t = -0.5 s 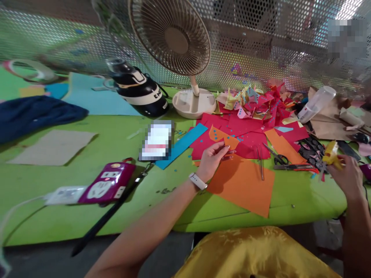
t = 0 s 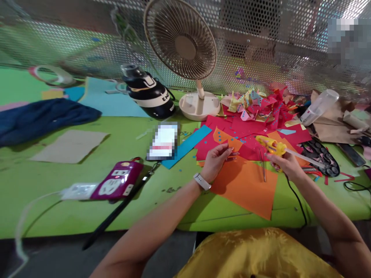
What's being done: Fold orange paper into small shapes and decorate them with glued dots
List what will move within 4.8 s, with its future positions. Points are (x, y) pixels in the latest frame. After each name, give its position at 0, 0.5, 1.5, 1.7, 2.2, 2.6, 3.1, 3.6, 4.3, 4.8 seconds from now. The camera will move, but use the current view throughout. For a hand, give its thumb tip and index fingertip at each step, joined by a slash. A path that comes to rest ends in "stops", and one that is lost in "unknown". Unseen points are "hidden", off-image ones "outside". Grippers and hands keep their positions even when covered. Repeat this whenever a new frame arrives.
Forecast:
yellow hot glue gun: (272, 145) (254, 152) (253, 152) (253, 151) (253, 152) (253, 153) (253, 153) (253, 153) (251, 155) (293, 147)
right hand: (266, 155)/(271, 156) (247, 159)/(249, 160) (247, 159)/(248, 159) (247, 159)/(249, 159) (247, 159)/(250, 160) (247, 158)/(248, 158) (248, 158)/(247, 158) (248, 158)/(247, 158) (248, 162)/(252, 162) (289, 153)/(296, 146)

